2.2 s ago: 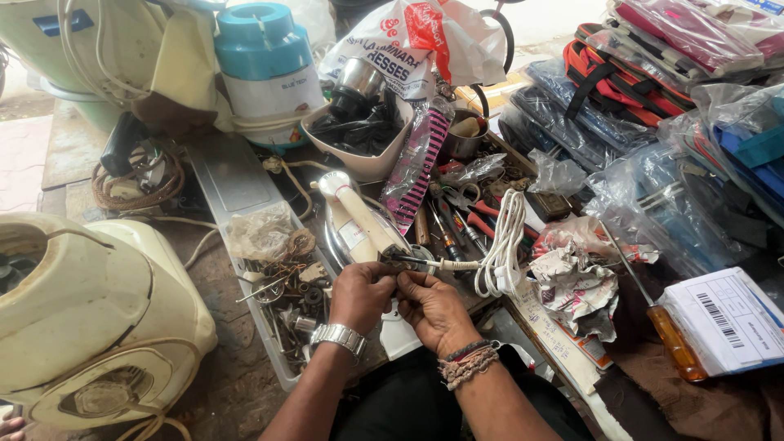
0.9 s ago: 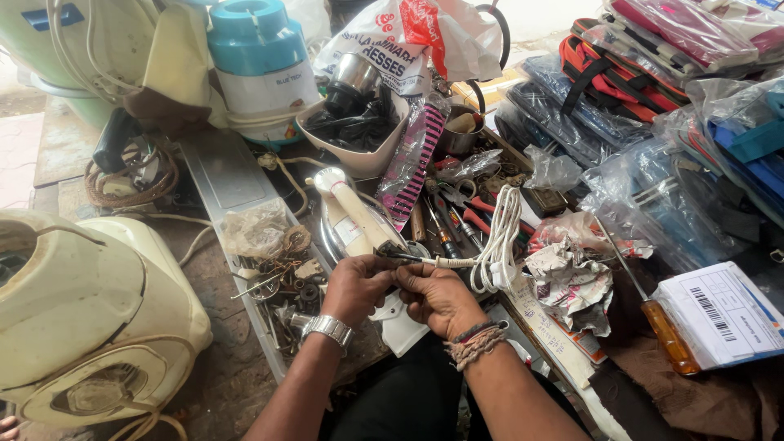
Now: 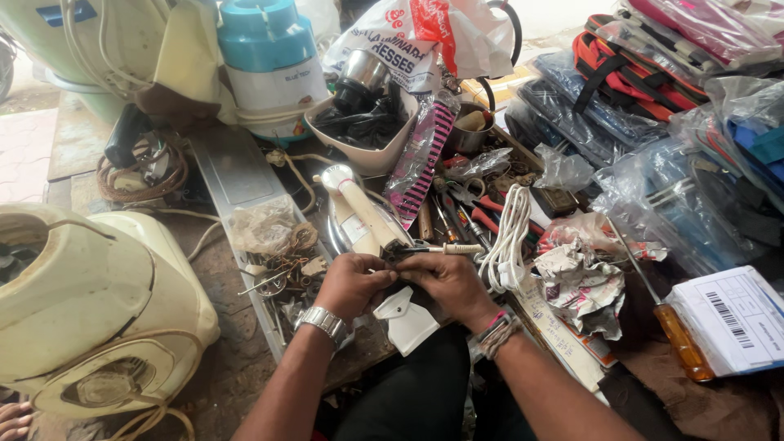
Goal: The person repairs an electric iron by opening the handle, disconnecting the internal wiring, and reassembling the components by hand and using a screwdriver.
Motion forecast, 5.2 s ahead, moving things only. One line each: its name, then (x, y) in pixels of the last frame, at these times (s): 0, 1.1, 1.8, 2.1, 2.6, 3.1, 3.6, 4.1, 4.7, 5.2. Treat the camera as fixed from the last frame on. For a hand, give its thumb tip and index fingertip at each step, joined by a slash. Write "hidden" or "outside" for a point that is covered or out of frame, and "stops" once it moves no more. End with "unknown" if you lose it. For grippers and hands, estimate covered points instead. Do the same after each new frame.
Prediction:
left hand: (393, 274)/(392, 277) (376, 278)/(354, 222) (386, 274)/(383, 264) (389, 274)/(386, 272) (383, 276)/(381, 270) (384, 273)/(380, 270) (381, 273)/(356, 228) (378, 273)/(356, 219) stops
right hand: (406, 272)/(398, 262) (392, 273)/(390, 263) (392, 273)/(395, 265) (395, 270)/(397, 267) (404, 271)/(402, 263) (397, 270)/(395, 263) (393, 269)/(390, 261) (388, 271)/(387, 262) (388, 268)/(394, 259) (384, 266)/(392, 261)

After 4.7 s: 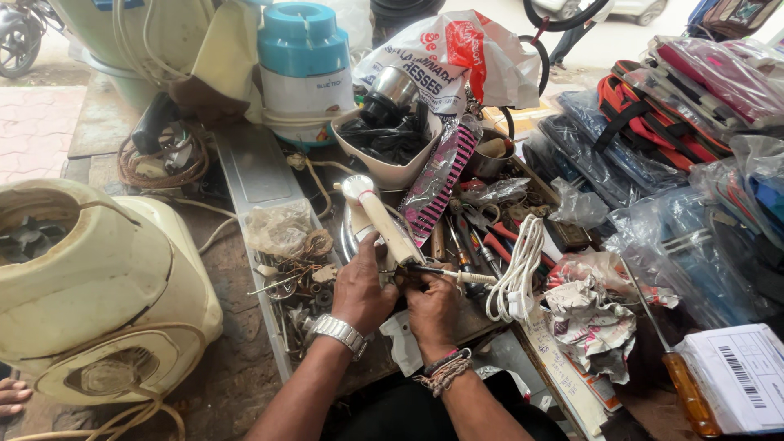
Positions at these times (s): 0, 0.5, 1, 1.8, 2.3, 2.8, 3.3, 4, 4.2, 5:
left hand: (389, 282)/(374, 229) (388, 282)/(376, 230) (385, 281)/(372, 231) (387, 277)/(372, 231) (389, 286)/(372, 229) (386, 285)/(370, 228) (385, 288)/(370, 228) (387, 285)/(373, 255) stops

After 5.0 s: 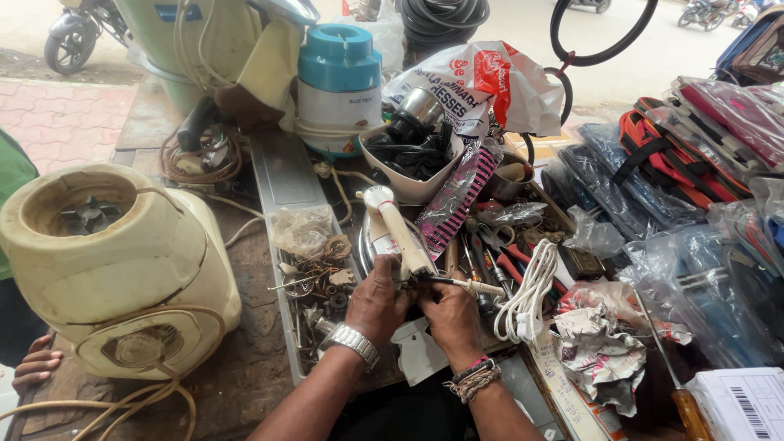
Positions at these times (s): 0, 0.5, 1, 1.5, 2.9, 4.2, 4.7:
left hand: (406, 291)/(395, 262) (403, 296)/(396, 247) (399, 291)/(392, 245) (403, 287)/(390, 241) stops
right hand: (416, 290)/(416, 282) (415, 288)/(415, 284) (415, 287)/(421, 292) (417, 284)/(419, 281) (412, 286)/(418, 284) (422, 277)/(427, 262) (420, 275)/(428, 260)

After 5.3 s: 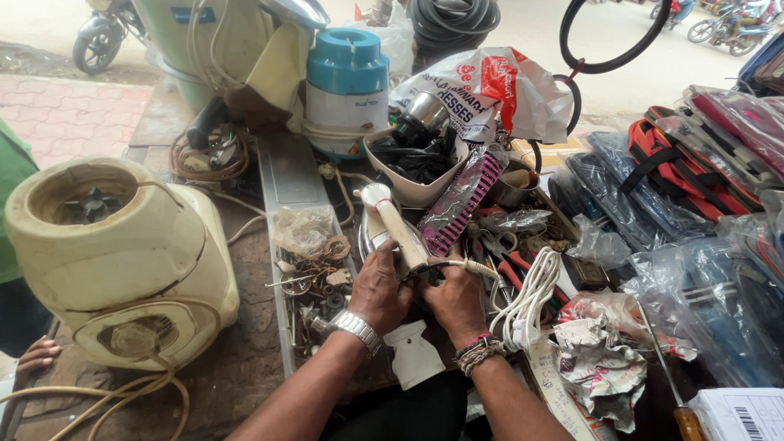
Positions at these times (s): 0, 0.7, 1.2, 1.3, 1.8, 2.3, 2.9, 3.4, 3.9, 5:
left hand: (402, 286)/(394, 238) (407, 280)/(393, 241) (407, 286)/(394, 242) (408, 286)/(395, 242) (404, 287)/(395, 242) (404, 286)/(395, 240) (404, 289)/(393, 241) (405, 294)/(408, 284) (409, 290)/(405, 273) (404, 292)/(400, 287)
right hand: (418, 275)/(428, 260) (416, 278)/(429, 260) (419, 278)/(435, 267) (419, 279)/(435, 268) (416, 286)/(416, 274) (413, 285)/(415, 271) (414, 287)/(426, 270) (416, 291)/(423, 273) (414, 291)/(428, 264) (663, 417)/(672, 397)

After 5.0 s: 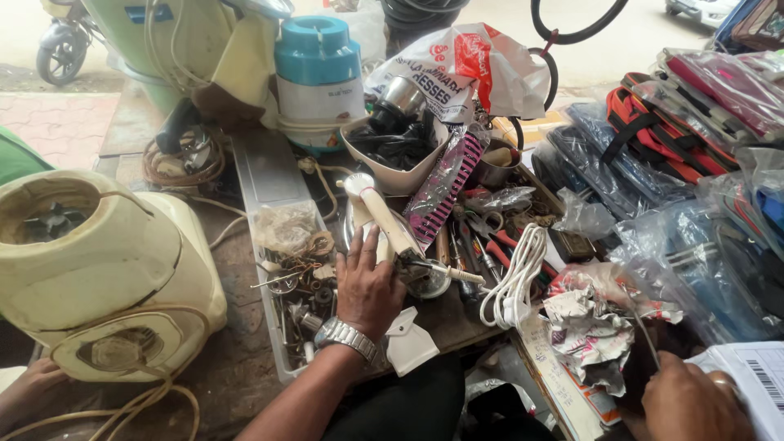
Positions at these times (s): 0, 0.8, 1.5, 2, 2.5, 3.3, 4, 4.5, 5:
long screwdriver with amber handle: (664, 374) (457, 373) (454, 380) (453, 379) (455, 374) (452, 368) (454, 361) (469, 352) (472, 344)
left hand: (393, 279)/(389, 275) (409, 273)/(400, 262) (401, 281)/(395, 281) (400, 281)/(394, 279) (400, 279)/(393, 277) (393, 279)/(390, 260) (395, 282)/(387, 240) stops
right hand: (657, 377)/(666, 357) (476, 382)/(468, 356) (453, 394)/(444, 355) (450, 387)/(442, 355) (458, 382)/(456, 364) (462, 371)/(455, 367) (456, 370)/(462, 353) (469, 367)/(476, 341) (473, 357)/(479, 331)

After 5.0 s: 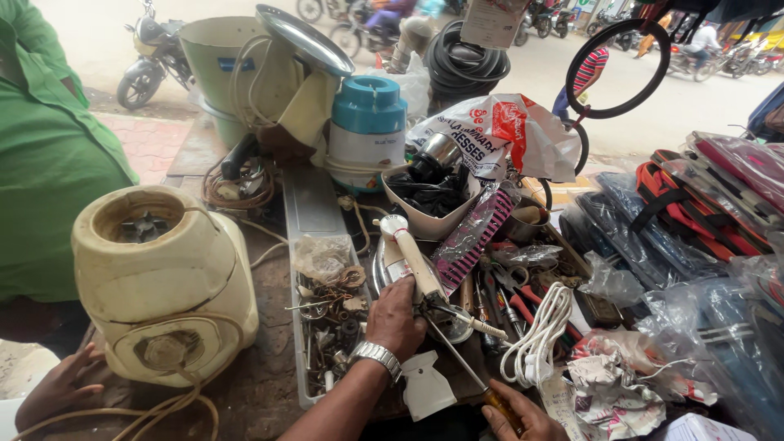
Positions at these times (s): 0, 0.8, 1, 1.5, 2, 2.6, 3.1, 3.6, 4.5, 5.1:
long screwdriver with amber handle: (489, 393) (495, 380) (498, 375) (500, 367) (502, 369) (505, 369) (540, 401) (574, 313) (555, 307) (555, 307)
left hand: (416, 319)/(413, 281) (416, 318)/(410, 279) (416, 319)/(409, 280) (418, 319)/(409, 282) (414, 313)/(418, 299) (430, 316)/(424, 323) (430, 317)/(414, 329) (425, 314)/(417, 320) (426, 315)/(425, 305) (424, 318)/(425, 308)
right hand: (487, 408)/(495, 382) (499, 402)/(498, 367) (503, 398)/(500, 365) (503, 387)/(504, 352) (507, 388)/(505, 352) (506, 387)/(506, 351) (543, 421)/(541, 379) (574, 326)/(579, 301) (437, 318)/(439, 302) (438, 317)/(437, 306)

